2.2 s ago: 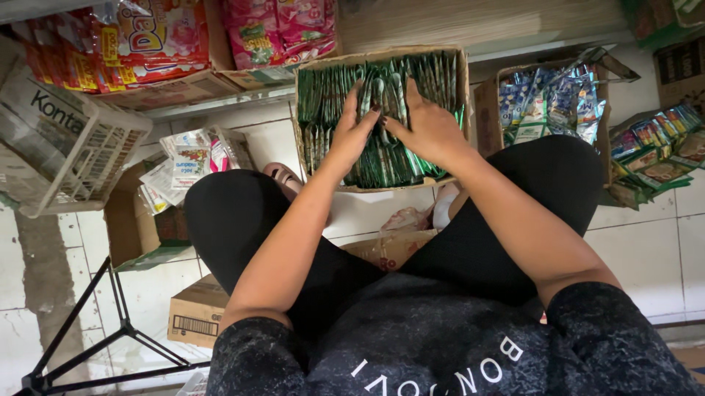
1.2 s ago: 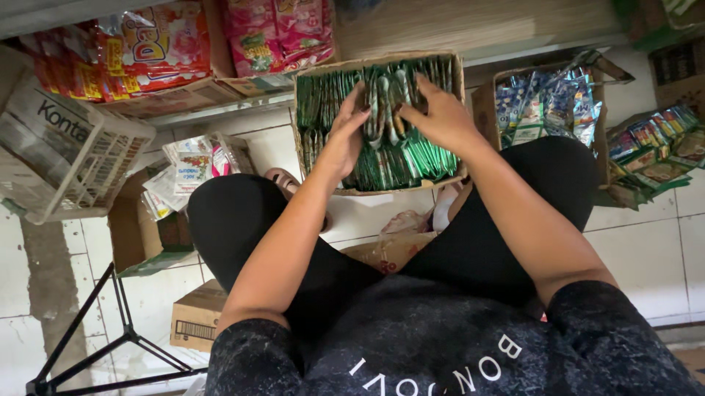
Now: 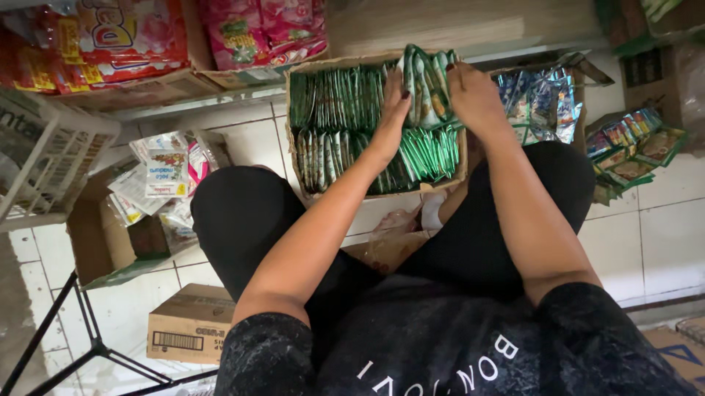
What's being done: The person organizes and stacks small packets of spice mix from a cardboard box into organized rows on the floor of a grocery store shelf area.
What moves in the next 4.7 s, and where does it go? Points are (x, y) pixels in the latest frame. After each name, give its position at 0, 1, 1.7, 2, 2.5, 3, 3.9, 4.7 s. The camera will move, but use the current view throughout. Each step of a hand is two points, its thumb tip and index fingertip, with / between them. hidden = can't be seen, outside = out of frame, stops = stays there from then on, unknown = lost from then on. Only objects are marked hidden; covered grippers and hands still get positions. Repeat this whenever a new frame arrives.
stack of green coriander spice sachets: (426, 86) (423, 82) (414, 80) stops
left hand: (409, 96)/(399, 67) (409, 104)/(399, 69) (410, 105)/(397, 71) (407, 105)/(396, 71) (416, 115)/(398, 75) (406, 104)/(388, 73) (384, 92)/(377, 70) (376, 85)/(392, 68)
right hand: (452, 69)/(453, 73) (452, 71)/(453, 54) (427, 74)/(446, 32) (410, 86)/(419, 44) (411, 87)/(421, 45) (422, 79)/(432, 39) (405, 96)/(444, 45) (410, 103)/(451, 33)

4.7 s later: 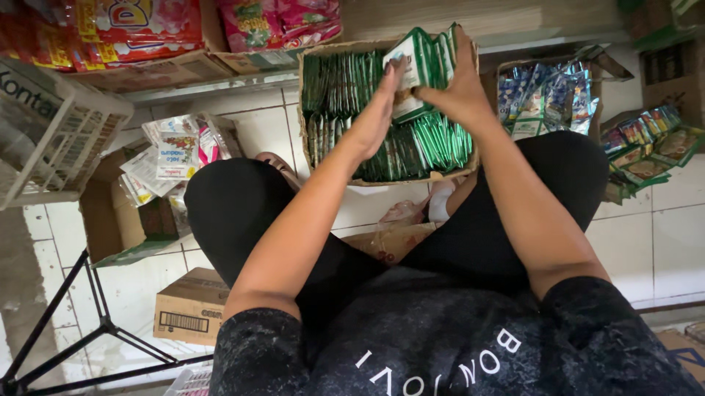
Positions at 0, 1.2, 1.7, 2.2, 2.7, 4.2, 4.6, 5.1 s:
stack of green coriander spice sachets: (422, 73) (422, 70) (399, 90) (395, 90) (398, 89) (395, 96) stops
left hand: (385, 73)/(401, 58) (397, 106)/(394, 73) (385, 108)/(368, 53) (389, 107)/(366, 57) (373, 92)/(366, 69) (375, 89)/(361, 73) (381, 92)/(358, 65) (382, 92)/(362, 66)
right hand: (418, 94)/(463, 24) (420, 95)/(461, 19) (407, 120)/(416, 45) (402, 137)/(425, 59) (415, 126)/(419, 60) (409, 135)/(414, 63) (404, 138)/(407, 67) (405, 137)/(408, 65)

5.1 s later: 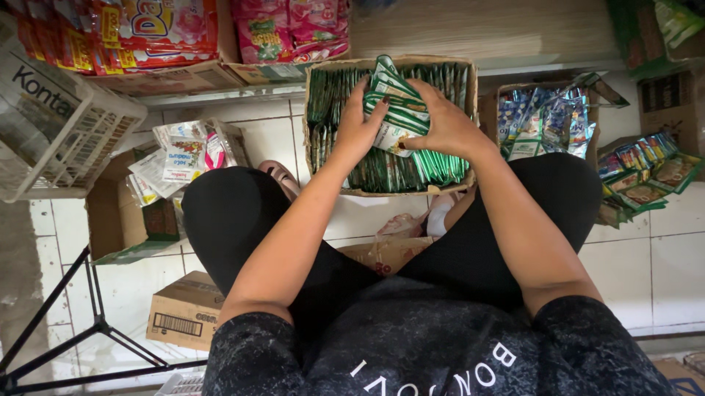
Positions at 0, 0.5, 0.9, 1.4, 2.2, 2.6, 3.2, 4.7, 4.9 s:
stack of green coriander spice sachets: (397, 107) (400, 106) (397, 109) (398, 107) (394, 100) (394, 100) (388, 103) (380, 83) (377, 83)
left hand: (384, 103)/(366, 77) (393, 106)/(378, 72) (393, 115)/(364, 73) (376, 89)/(363, 63) (372, 91)/(352, 64) (374, 92)/(358, 66) (373, 98)/(364, 60) (438, 128)/(437, 83) (439, 129)/(436, 84)
right hand: (406, 147)/(410, 79) (411, 143)/(407, 83) (412, 142)/(402, 86) (413, 134)/(430, 69) (415, 110)/(424, 69) (408, 126)/(413, 84) (393, 121)/(401, 80) (508, 111)/(525, 95) (501, 126)/(513, 117)

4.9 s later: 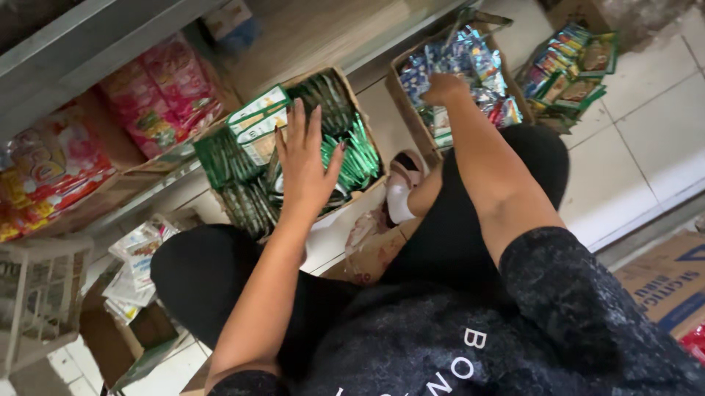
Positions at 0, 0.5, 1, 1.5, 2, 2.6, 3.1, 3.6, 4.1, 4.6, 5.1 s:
stack of green coriander spice sachets: (268, 130) (266, 123) (260, 135) (321, 221) stops
strip of green-white garlic powder sachets: (441, 124) (443, 118) (352, 103) outside (49, 326) (20, 266) outside outside (47, 372) (39, 296) (18, 308)
left hand: (342, 145)/(317, 108) (338, 142)/(313, 102) (340, 141)/(308, 99) (298, 161)/(217, 136) (217, 154)/(233, 140) (215, 155)/(217, 131) (123, 185)/(135, 153) (179, 159)/(210, 142) (274, 160)/(283, 139) (184, 170)/(206, 137) (295, 176)/(264, 136)
right hand: (423, 97)/(432, 82) (436, 104)/(445, 107) (411, 54)/(404, 42) (273, 158)/(252, 147) (278, 184)/(257, 140) (271, 180)/(260, 139) (297, 170)/(287, 156) (295, 191)/(276, 198) (282, 208)/(265, 205) (291, 111)/(288, 102) (309, 93)/(305, 77)

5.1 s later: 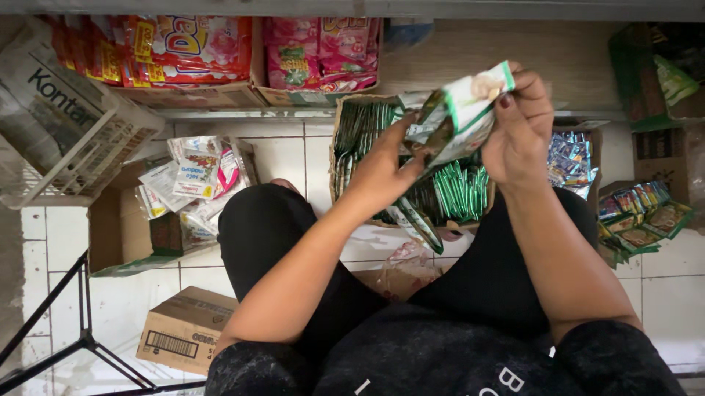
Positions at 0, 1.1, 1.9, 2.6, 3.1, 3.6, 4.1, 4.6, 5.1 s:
stack of green coriander spice sachets: (412, 209) (412, 209) (401, 153) (392, 150) (389, 143) (516, 90) (459, 129) (448, 131) (415, 141)
strip of green-white garlic powder sachets: (460, 116) (337, 91) (276, 112) (245, 123) (253, 103) (292, 118) (384, 163) (374, 159) (378, 149)
left hand: (420, 161)/(412, 115) (319, 104)/(308, 79) (246, 115)/(257, 93) (197, 119)/(211, 90) (184, 95)/(196, 72) (219, 102)/(245, 80) (351, 122)/(361, 112) (357, 123)/(328, 102) (411, 149)/(398, 121)
right hand: (504, 100)/(509, 87) (417, 176)/(403, 95) (430, 148)/(425, 130) (411, 147)/(424, 130) (407, 139)/(418, 122) (529, 86)/(552, 66) (462, 124)/(486, 84) (454, 123)/(476, 89) (423, 149)/(441, 109)

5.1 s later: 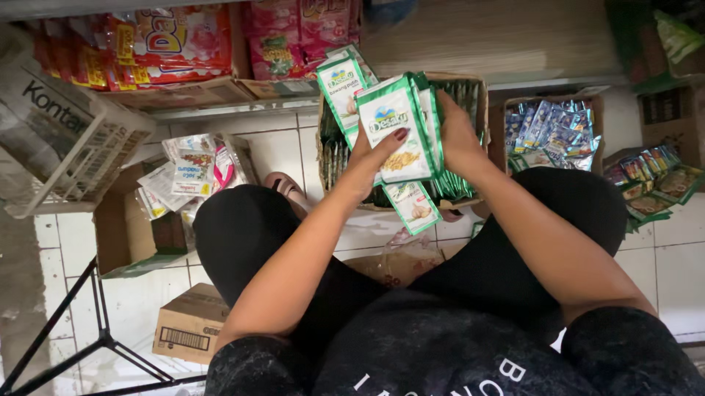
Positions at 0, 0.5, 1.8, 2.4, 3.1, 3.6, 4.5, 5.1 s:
stack of green coriander spice sachets: (399, 128) (382, 119) (384, 129) (406, 114) (584, 74) (616, 46) (556, 53) (510, 45)
left hand: (399, 135)/(385, 106) (363, 115)/(382, 106) (355, 108)/(381, 105) (361, 118)/(349, 81) (409, 157)/(411, 115) (457, 134)/(467, 124) (463, 117)/(477, 101) (448, 115)/(432, 117)
right hand: (413, 134)/(429, 90) (432, 110)/(426, 93) (386, 142)/(416, 83) (405, 130)/(404, 95) (623, 89)/(618, 64) (620, 46)/(601, 6) (559, 49)/(550, 28) (516, 44)/(506, 36)

